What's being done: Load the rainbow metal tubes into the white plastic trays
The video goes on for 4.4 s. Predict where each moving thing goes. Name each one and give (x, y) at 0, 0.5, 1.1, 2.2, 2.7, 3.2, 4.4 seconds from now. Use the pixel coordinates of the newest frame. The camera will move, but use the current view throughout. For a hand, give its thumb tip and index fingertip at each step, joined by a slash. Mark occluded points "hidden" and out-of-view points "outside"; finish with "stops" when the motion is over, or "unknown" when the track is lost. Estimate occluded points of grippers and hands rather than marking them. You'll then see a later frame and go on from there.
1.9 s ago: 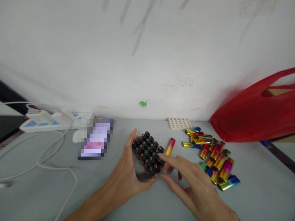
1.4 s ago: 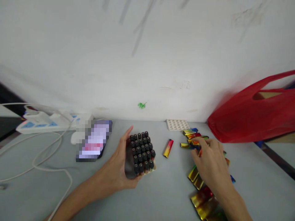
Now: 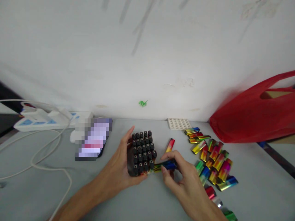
white plastic tray packed with rainbow tubes: (142, 155) (143, 156) (144, 156) (145, 156) (144, 155) (149, 142) (153, 118)
blue and gold metal tube: (165, 166) (163, 170) (160, 165) (157, 164) (155, 164) (157, 153) (162, 121)
left hand: (147, 174)/(133, 128) (148, 176)/(135, 129) (148, 175)/(136, 130) (148, 176)/(135, 130) (139, 177)/(134, 128) (155, 157)/(136, 122) (149, 127)/(142, 101)
right hand: (163, 169)/(161, 166) (157, 172)/(163, 171) (168, 158)/(162, 156) (162, 171)/(159, 158) (183, 162)/(176, 155) (193, 192)/(186, 173) (176, 126)/(175, 128)

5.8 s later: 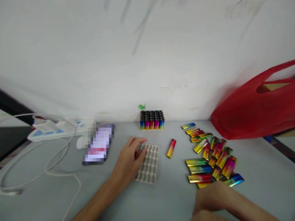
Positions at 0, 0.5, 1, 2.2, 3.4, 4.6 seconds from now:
white plastic tray: (147, 163) (148, 165) (155, 161) (160, 176) (166, 187) (167, 179)
red and gold metal tube: (171, 148) (171, 148) (171, 148) (173, 150) (159, 160) (156, 159)
silver and gold metal tube: (201, 146) (201, 146) (201, 146) (201, 146) (201, 146) (173, 141)
left hand: (144, 148)/(147, 142) (143, 148)/(147, 144) (147, 153)/(151, 145) (159, 184)/(158, 162) (163, 183)/(160, 156) (156, 168)/(159, 159)

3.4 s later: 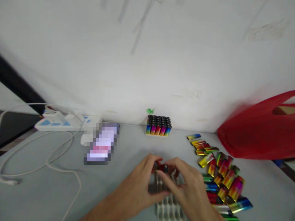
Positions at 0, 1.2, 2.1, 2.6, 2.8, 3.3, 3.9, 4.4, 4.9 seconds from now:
white plastic tray: (169, 200) (169, 192) (168, 192) (168, 196) (167, 197) (168, 193) (168, 194) (168, 196) (167, 197)
red and gold metal tube: (164, 168) (159, 166) (159, 166) (153, 167) (156, 169) stops
silver and gold metal tube: (206, 160) (178, 150) (179, 161) (169, 168) (163, 170) (162, 168) stops
green and gold metal tube: (211, 150) (211, 150) (211, 150) (211, 150) (211, 150) (206, 148) (202, 146) (175, 166) (169, 167)
left hand: (164, 194)/(164, 165) (158, 176)/(162, 167) (159, 173)/(161, 173) (165, 175)/(166, 172) (163, 175)/(164, 175) (161, 175)/(160, 175) (162, 174)/(160, 176) (161, 175)/(160, 175) (163, 177)/(162, 174)
right hand: (159, 172)/(163, 172) (177, 159)/(171, 153) (176, 154)/(175, 164) (160, 169)/(164, 172) (157, 174)/(158, 171) (192, 148)/(198, 143) (197, 147)/(205, 137) (170, 161)/(167, 159) (168, 175)/(160, 159)

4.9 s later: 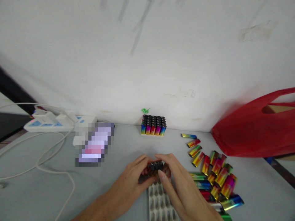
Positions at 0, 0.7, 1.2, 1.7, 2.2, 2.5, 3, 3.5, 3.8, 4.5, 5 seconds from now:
white plastic tray: (161, 196) (160, 194) (159, 194) (155, 196) (155, 196) (156, 196) (155, 196) (156, 195) (155, 196) (152, 196) (154, 196)
red and gold metal tube: (193, 143) (181, 146) (180, 151) (176, 156) (170, 171) (166, 165) (165, 166) (164, 166) (163, 168) stops
left hand: (157, 176)/(157, 173) (155, 175)/(154, 176) (158, 179)/(159, 171) (157, 176)/(156, 173) (156, 175)/(154, 173) (157, 176)/(154, 174) (157, 175)/(154, 174) (157, 175)/(156, 174) (157, 176)/(156, 175) (159, 176)/(156, 176) (157, 175)/(148, 178)
right hand: (161, 174)/(154, 158) (177, 151)/(173, 148) (177, 152)/(178, 142) (175, 152)/(171, 144) (165, 153)/(161, 154) (167, 156)/(163, 151) (164, 166)/(159, 156) (165, 170)/(157, 161) (165, 175)/(159, 159) (163, 174)/(160, 164) (160, 168)/(167, 172)

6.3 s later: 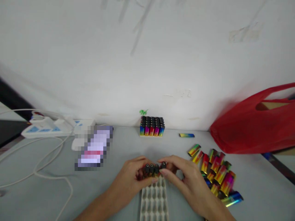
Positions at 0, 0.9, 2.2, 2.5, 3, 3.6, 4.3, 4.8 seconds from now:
green and gold metal tube: (194, 150) (193, 150) (169, 167) (167, 168) (165, 196) (168, 196) (174, 172) (170, 167)
right hand: (160, 172)/(157, 168) (191, 150)/(193, 148) (165, 162)/(164, 165) (162, 166)/(160, 173) (161, 174)/(155, 166) (165, 196)/(158, 168) (165, 172)/(167, 176) (163, 171)/(161, 173)

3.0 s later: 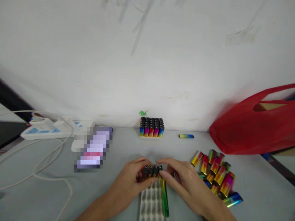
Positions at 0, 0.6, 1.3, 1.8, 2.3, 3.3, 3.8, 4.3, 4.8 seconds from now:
white plastic tray: (153, 198) (153, 197) (154, 197) (153, 195) (153, 192) (153, 190) (153, 190) (154, 187) (158, 190)
silver and gold metal tube: (151, 171) (151, 170) (151, 170) (150, 170) (150, 170) (150, 170) (149, 171) (146, 167) (146, 170)
green and gold metal tube: (155, 170) (156, 170) (155, 170) (154, 170) (154, 170) (154, 170) (154, 171) (151, 166) (151, 168)
red and gold metal tube: (160, 169) (160, 170) (159, 169) (159, 170) (159, 170) (159, 170) (159, 171) (155, 164) (155, 165)
green and gold metal tube: (165, 196) (168, 197) (174, 173) (170, 168) (164, 171) (164, 171) (163, 171) (159, 163) (159, 163)
blue and gold metal tube: hidden hidden hidden hidden hidden (179, 150) (178, 155) (179, 161) (170, 175)
left hand: (157, 179)/(155, 176) (157, 179)/(156, 176) (157, 179)/(154, 178) (157, 179)/(154, 178) (156, 179)/(155, 178) (154, 180)/(154, 177) (153, 182)/(156, 175) (150, 173)/(151, 167) (151, 175)/(152, 167)
right hand: (161, 175)/(155, 166) (165, 196)/(157, 169) (165, 172)/(167, 176) (163, 171)/(161, 173) (170, 181)/(159, 164) (180, 149)/(175, 148) (172, 151)/(169, 154) (168, 159)/(171, 163) (163, 170)/(167, 179)

